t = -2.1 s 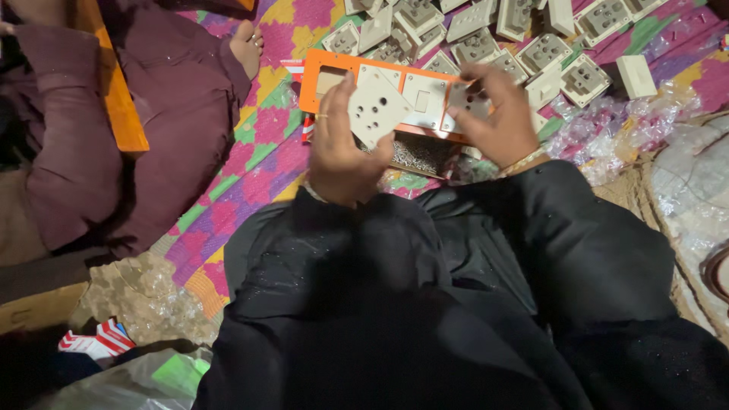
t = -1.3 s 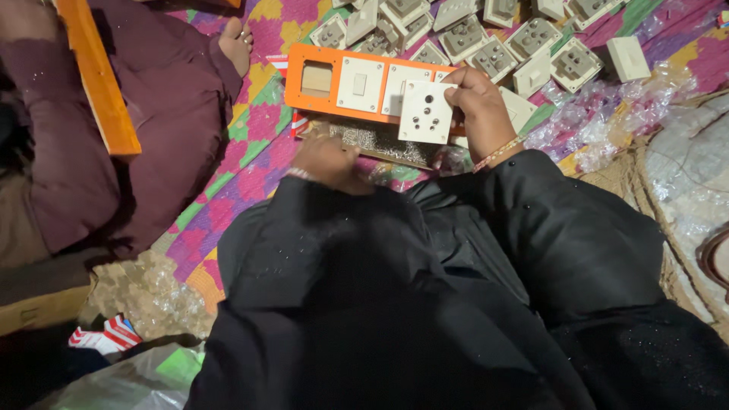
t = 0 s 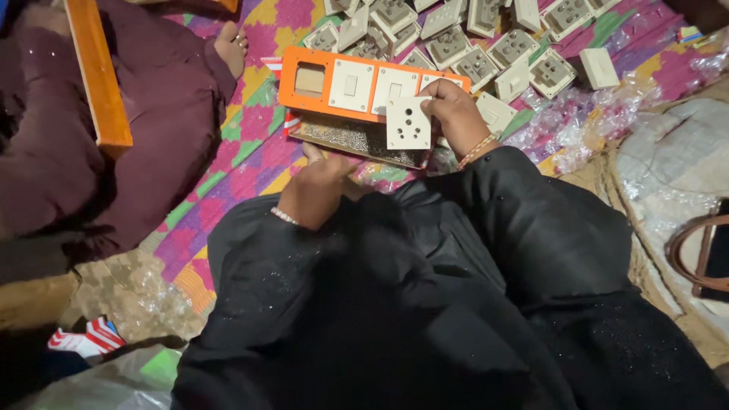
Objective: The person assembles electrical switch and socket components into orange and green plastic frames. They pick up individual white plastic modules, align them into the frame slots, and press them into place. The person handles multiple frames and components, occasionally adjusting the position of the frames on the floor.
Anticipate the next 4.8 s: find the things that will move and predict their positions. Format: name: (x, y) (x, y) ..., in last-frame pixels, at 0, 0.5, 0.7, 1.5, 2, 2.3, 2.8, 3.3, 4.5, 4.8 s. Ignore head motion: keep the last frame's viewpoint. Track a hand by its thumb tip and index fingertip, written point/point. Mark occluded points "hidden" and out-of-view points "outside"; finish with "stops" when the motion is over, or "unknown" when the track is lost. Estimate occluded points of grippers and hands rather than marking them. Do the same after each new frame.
white five-pin socket module: (408, 123) (384, 156) (382, 174) (405, 152) (407, 153) (408, 154) (413, 156) (406, 162) (415, 138) (410, 141)
small wooden-handled screwdriver: hidden (339, 151) (360, 153) (360, 191) (371, 183) (375, 181) hidden hidden (365, 177) (363, 175)
left hand: (341, 178)/(348, 163) (349, 160)/(347, 149) (372, 167)/(364, 162) (360, 201)/(355, 191) (373, 195)/(365, 194) (375, 188)/(369, 188) (381, 186)/(380, 184) (391, 183)/(391, 180) (369, 187)/(359, 185) (366, 183)/(356, 183)
right hand: (425, 105)/(420, 102) (403, 140)/(399, 137) (397, 166)/(394, 155) (404, 169)/(419, 150) (405, 170)/(421, 149) (405, 171)/(422, 149) (410, 173)/(426, 153) (402, 185)/(412, 161) (416, 148)/(426, 132) (410, 150)/(418, 134)

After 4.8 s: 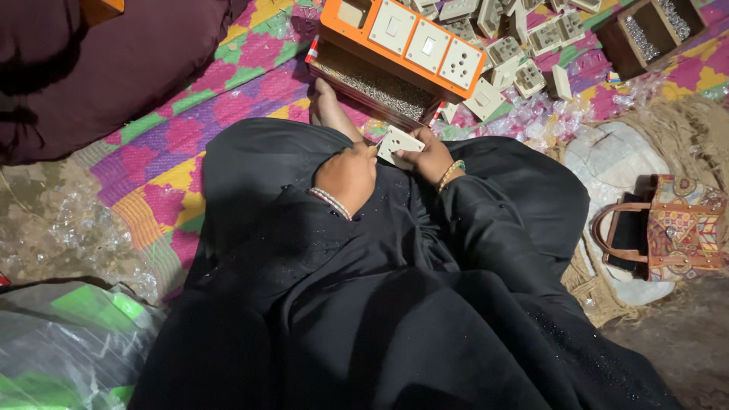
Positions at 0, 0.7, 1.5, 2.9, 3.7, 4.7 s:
white five-pin socket module: (399, 146) (399, 143) (396, 146) (389, 151) (397, 140) (386, 158)
small wooden-handled screwdriver: (372, 150) hidden hidden hidden (366, 158) (367, 165)
right hand: (398, 153)/(406, 142) (399, 154)/(408, 137) (394, 163)/(406, 142) (388, 167)/(402, 149) (396, 141)/(410, 127) (385, 172)/(395, 156)

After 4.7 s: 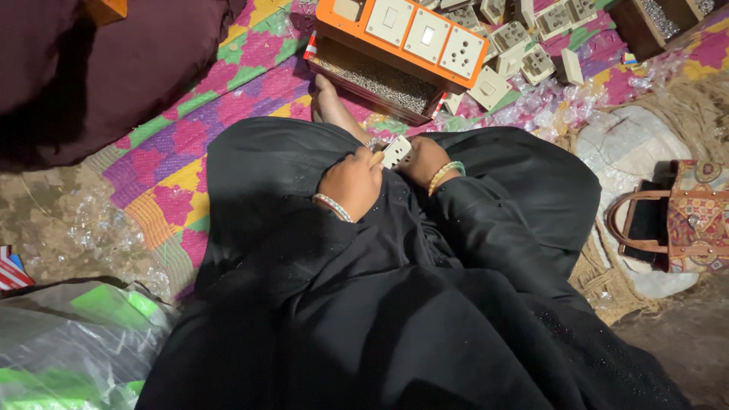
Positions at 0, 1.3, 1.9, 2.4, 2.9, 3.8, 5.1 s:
white five-pin socket module: (395, 151) (393, 148) (406, 140) (393, 149) (389, 151) (386, 153) (387, 160)
left hand: (380, 164)/(366, 164) (381, 159)/(377, 153) (367, 165)/(353, 165) (366, 163)/(353, 162) (362, 163)/(357, 160) (373, 164)/(365, 165) (378, 170)/(371, 164)
right hand: (395, 165)/(404, 149) (393, 160)/(404, 150) (408, 140)/(422, 123) (395, 155)/(409, 140) (393, 166)/(400, 137) (391, 170)/(405, 153) (387, 170)/(398, 159)

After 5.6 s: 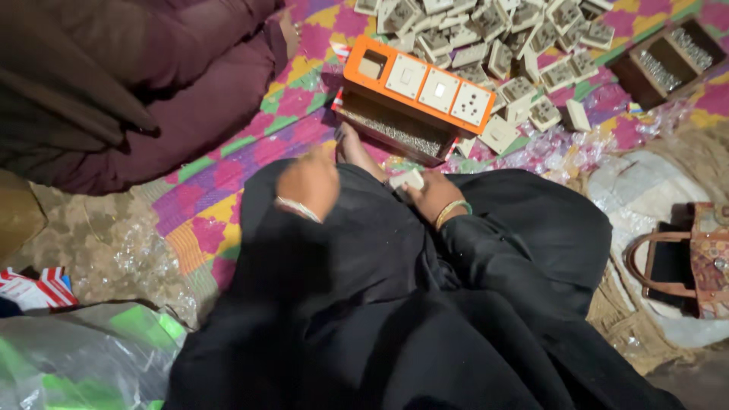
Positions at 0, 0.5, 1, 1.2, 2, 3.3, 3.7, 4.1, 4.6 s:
white five-pin socket module: (407, 180) (418, 165) (413, 141) (416, 137) (404, 110) (373, 63) stops
left hand: (328, 161)/(319, 162) (292, 143)/(288, 146) (358, 123)/(353, 124) (393, 141)/(393, 137) (380, 117)/(384, 115) (350, 70)/(351, 75) (360, 69)/(340, 53) (363, 101)/(361, 105) (430, 165)/(426, 159)
right hand: (406, 187)/(419, 179) (419, 164)/(416, 161) (427, 141)/(411, 142) (431, 136)/(414, 137) (421, 145)/(430, 108) (443, 141)/(462, 87) (444, 138)/(467, 89) (464, 109)/(491, 96) (440, 128)/(472, 84)

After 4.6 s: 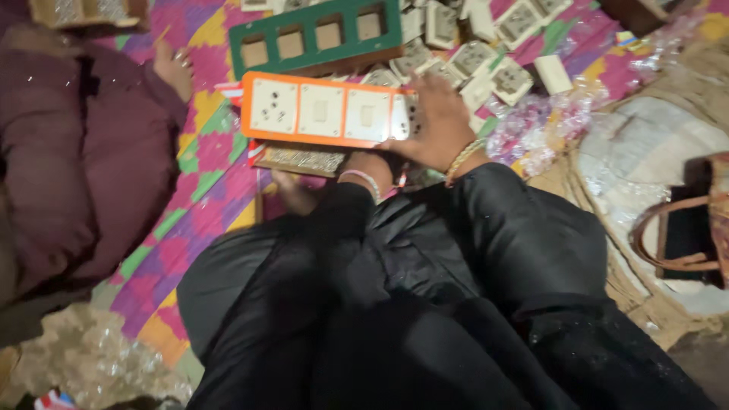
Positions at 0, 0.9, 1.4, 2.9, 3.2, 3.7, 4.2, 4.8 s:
left hand: (398, 174)/(394, 163) (377, 182)/(382, 172) (227, 113)/(227, 103) (362, 172)/(358, 167) (374, 172)/(374, 171) (370, 182)/(369, 181) (275, 130)/(272, 124) (285, 134)/(289, 128)
right hand: (388, 147)/(415, 75) (396, 160)/(398, 84) (393, 162)/(393, 85) (399, 159)/(397, 89) (399, 160)/(396, 92) stops

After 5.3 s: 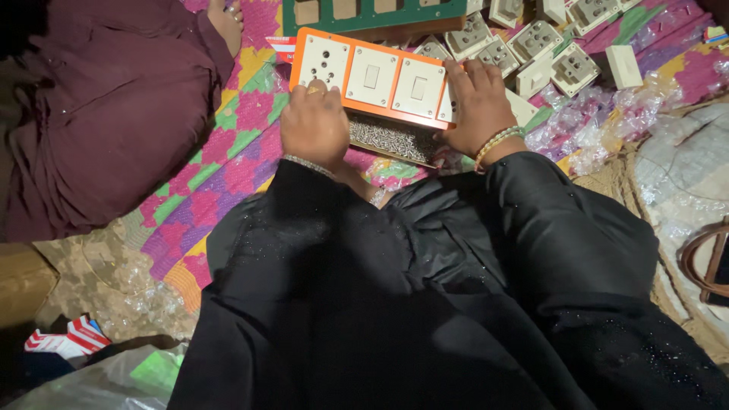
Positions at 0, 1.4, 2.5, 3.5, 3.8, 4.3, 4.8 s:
left hand: (336, 110)/(332, 102) (415, 154)/(413, 156) (305, 29)/(303, 37) (308, 31)/(300, 37) (308, 35)/(297, 40) (366, 74)/(335, 51) (425, 138)/(420, 135)

